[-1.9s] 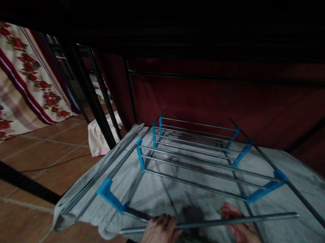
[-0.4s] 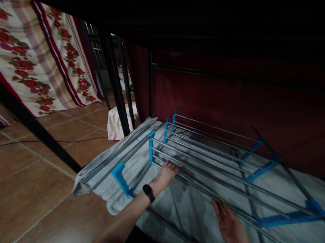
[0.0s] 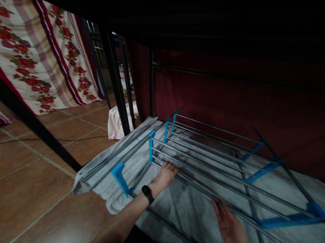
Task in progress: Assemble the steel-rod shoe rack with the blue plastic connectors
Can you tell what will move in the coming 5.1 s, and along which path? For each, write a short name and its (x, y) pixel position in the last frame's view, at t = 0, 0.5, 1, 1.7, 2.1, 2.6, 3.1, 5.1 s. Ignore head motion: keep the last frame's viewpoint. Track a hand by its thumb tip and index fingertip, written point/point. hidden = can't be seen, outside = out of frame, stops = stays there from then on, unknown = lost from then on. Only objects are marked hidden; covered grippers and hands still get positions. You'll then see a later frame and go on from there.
steel rod: (199, 190) (199, 185) (196, 181) (198, 180) (198, 180) (196, 179) (196, 180) (193, 181)
steel shoe rack frame with blue connectors: (202, 167) (202, 167) (202, 167) (202, 167) (202, 167) (202, 167) (202, 167) (206, 160)
left hand: (172, 174)/(177, 174) (168, 171)/(177, 169) (168, 166)/(176, 163) (201, 183)/(211, 182) (198, 182)/(209, 181) (197, 181)/(210, 182) (197, 181)/(210, 183) (212, 190)/(221, 192)
right hand: (224, 203)/(221, 200) (221, 196)/(218, 194) (224, 190)/(223, 190) (222, 188)/(215, 186) (251, 212)/(250, 210) (259, 223)/(255, 209) (261, 223)/(256, 213) (277, 215)/(269, 207)

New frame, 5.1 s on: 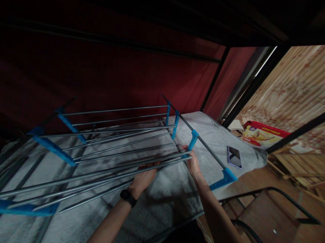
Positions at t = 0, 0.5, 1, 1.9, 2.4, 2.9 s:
steel rod: (133, 180) (132, 179) (132, 178) (131, 179) (137, 175) (139, 176)
left hand: (153, 170)/(161, 164) (154, 170)/(161, 163) (155, 169)/(162, 164) (157, 168)/(161, 163) (159, 170)/(163, 165) (122, 202)/(128, 190)
right hand: (188, 152)/(185, 149) (189, 152)/(188, 148) (190, 152)/(188, 150) (189, 152)/(187, 151) (190, 154)/(186, 152) (184, 171)/(186, 165)

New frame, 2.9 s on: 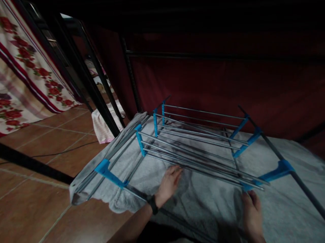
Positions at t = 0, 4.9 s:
steel shoe rack frame with blue connectors: (193, 150) (197, 143)
left hand: (178, 176)/(183, 171) (227, 130)/(229, 131)
right hand: (243, 196)/(246, 192) (268, 110)/(264, 113)

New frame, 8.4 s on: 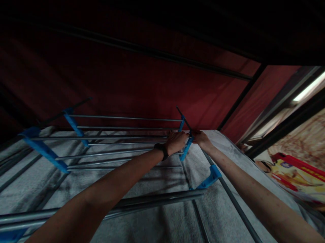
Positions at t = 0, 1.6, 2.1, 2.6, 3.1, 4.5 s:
steel rod: (131, 210) (131, 210) (131, 210) (131, 210) (130, 217) (137, 207)
steel shoe rack frame with blue connectors: (129, 162) (139, 169) (121, 183) (61, 230) (66, 235) outside
left hand: (183, 141)/(188, 139) (145, 202)/(160, 179) outside unknown

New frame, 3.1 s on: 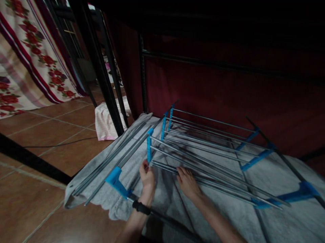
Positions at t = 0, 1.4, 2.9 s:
steel shoe rack frame with blue connectors: (202, 161) (210, 165) (212, 165)
left hand: (150, 167)/(147, 161) (153, 164)/(155, 161) (155, 163)/(156, 161)

